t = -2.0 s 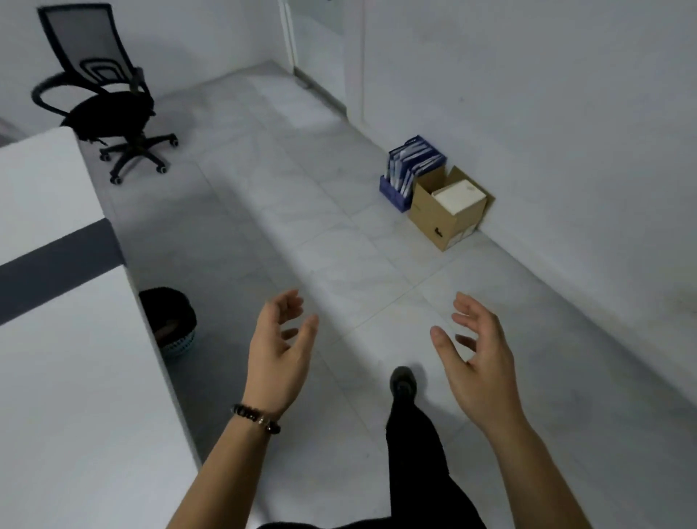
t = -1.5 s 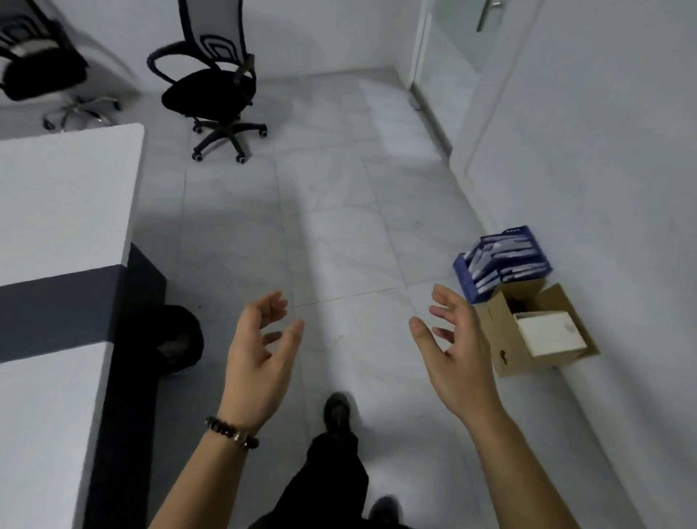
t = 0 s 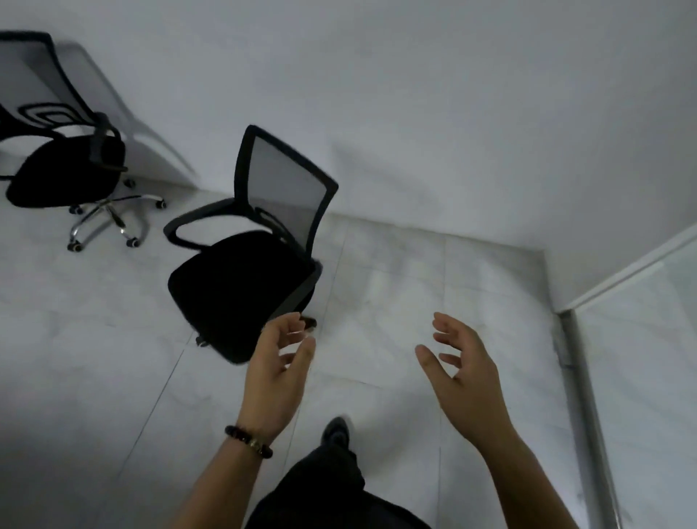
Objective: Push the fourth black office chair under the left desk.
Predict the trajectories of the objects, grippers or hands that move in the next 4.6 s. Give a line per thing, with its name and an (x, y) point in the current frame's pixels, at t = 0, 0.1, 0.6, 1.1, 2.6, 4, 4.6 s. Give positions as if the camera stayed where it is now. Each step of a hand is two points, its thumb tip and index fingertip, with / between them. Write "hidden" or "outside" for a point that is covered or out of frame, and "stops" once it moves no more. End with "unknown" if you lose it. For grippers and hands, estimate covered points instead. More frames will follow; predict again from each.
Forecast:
black mesh office chair with black base: (256, 256) (256, 256) (256, 256) (256, 256) (180, 295) outside outside
left hand: (309, 340)/(303, 319) (331, 254)/(325, 233) (359, 130)/(350, 122) (298, 126)/(283, 129) (221, 203)/(228, 231) outside outside
right hand: (421, 349)/(435, 316) (428, 269)/(441, 242) (404, 122)/(406, 110) (306, 96)/(296, 92) (211, 185)/(207, 193) outside outside

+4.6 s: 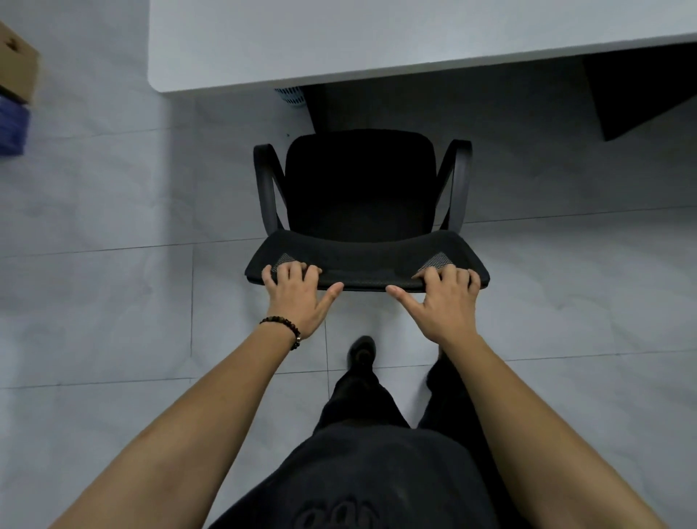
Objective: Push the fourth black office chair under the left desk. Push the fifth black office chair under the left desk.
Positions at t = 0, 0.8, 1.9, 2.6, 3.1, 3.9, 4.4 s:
black mesh office chair with black base: (365, 213) (438, 202) (406, 183) (396, 194) stops
left hand: (337, 283)/(315, 276) (440, 258)/(408, 249) (381, 241)/(352, 236) (415, 333)/(412, 313) outside outside outside
right hand: (393, 284)/(423, 284) (504, 259)/(519, 256) (468, 231)/(487, 228) (515, 376)/(532, 356) outside outside outside

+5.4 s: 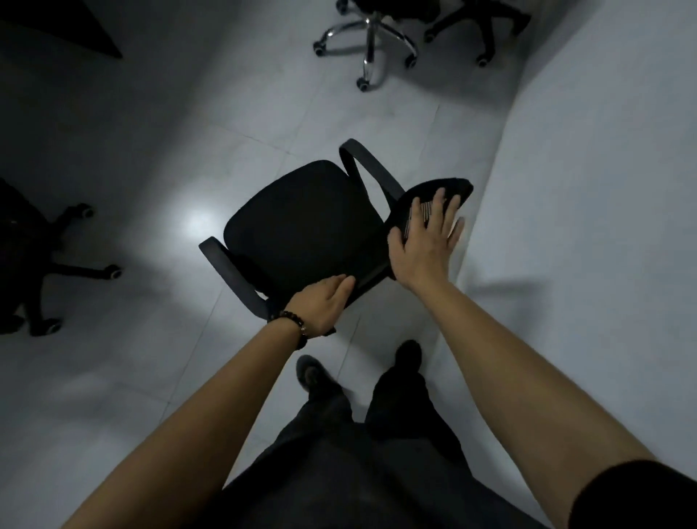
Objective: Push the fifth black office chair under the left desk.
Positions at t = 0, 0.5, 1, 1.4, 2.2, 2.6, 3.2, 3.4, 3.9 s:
black mesh office chair with chrome base: (327, 240) (282, 217) (242, 182) (227, 151) (154, 80) (99, 70) (79, 73) (80, 69) (90, 68)
left hand: (351, 278)/(350, 281) (259, 237)/(251, 247) (212, 140)/(202, 156) (173, 59)/(170, 93) outside outside outside outside outside
right hand: (396, 227)/(417, 199) (301, 207)/(321, 201) (250, 107)/(268, 105) (215, 42)/(235, 44) outside outside outside outside outside

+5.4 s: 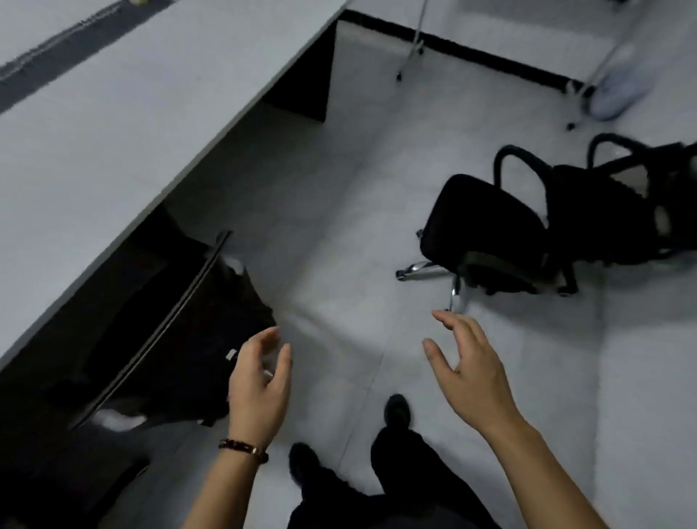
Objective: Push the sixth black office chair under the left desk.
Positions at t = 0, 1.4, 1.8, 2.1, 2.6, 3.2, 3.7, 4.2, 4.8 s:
black mesh office chair with chrome base: (495, 235) (495, 235) (495, 235) (485, 248) (465, 255) (394, 219) (339, 193) (282, 197) (280, 208)
left hand: (288, 348)/(283, 330) outside (692, 170)/(665, 168) (684, 201)/(656, 218) (658, 207)/(630, 234) (532, 184)/(503, 201) (434, 141)/(415, 160) (358, 139)/(347, 154) (348, 154)/(335, 170)
right hand: (428, 340)/(430, 312) outside outside/(694, 144) (682, 168)/(652, 166) (665, 188)/(631, 186) (547, 168)/(527, 169) (450, 121)/(439, 127) (376, 108)/(369, 117) (367, 126)/(361, 133)

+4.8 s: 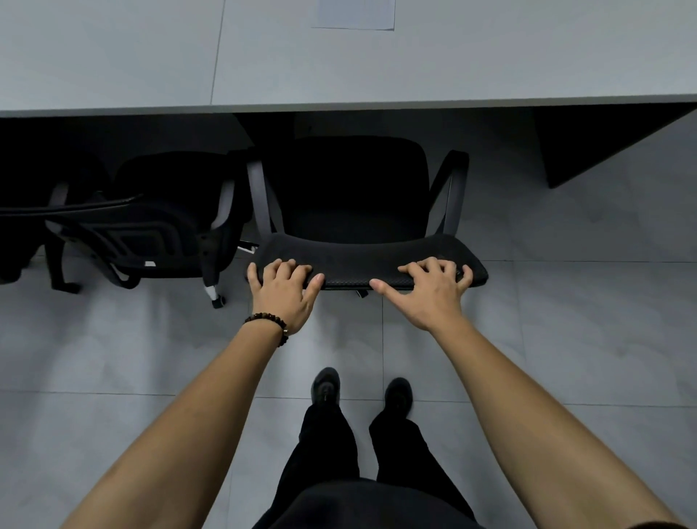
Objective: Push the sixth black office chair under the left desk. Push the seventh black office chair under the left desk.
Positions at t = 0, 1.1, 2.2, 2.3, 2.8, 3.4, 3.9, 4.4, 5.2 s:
black mesh office chair with black base: outside outside outside outside outside outside outside (539, 487) (507, 405)
left hand: (318, 276)/(307, 268) (290, 320)/(285, 293) outside outside outside outside outside outside outside
right hand: (377, 280)/(402, 271) (439, 335)/(452, 309) outside unknown

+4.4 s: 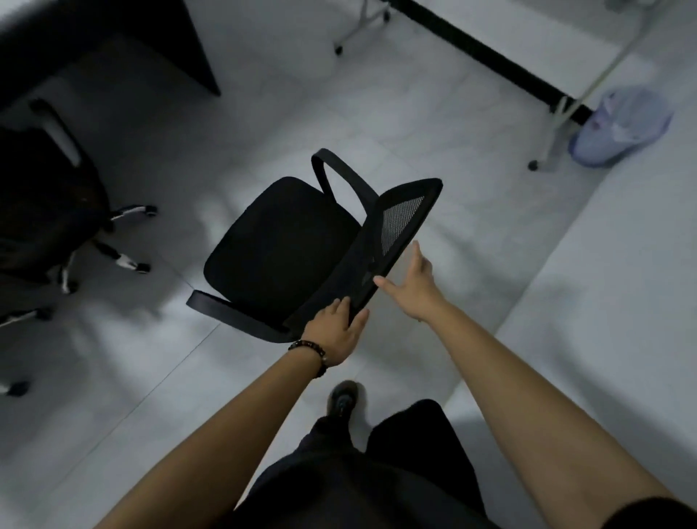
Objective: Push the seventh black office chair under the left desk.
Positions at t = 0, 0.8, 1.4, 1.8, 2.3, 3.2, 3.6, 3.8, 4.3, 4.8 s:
black mesh office chair with black base: (316, 256) (257, 224) (260, 190) (258, 153) (219, 99) (187, 83) (172, 85) (169, 85) (167, 85) (177, 87)
left hand: (366, 311)/(346, 297) (268, 248)/(259, 253) (195, 196)/(192, 203) (195, 135)/(192, 147) (184, 49)/(180, 68) (130, 21)/(127, 43) (135, 16)/(128, 44) (132, 19)/(124, 46) (115, 13)/(106, 45) (131, 16)/(124, 45)
right hand: (377, 277)/(414, 244) (300, 201)/(315, 191) (249, 184)/(270, 178) (247, 126)/(263, 124) (221, 27)/(233, 34) (164, 1)/(185, 14) outside/(179, 6) outside/(180, 6) outside/(179, 2) outside/(194, 2)

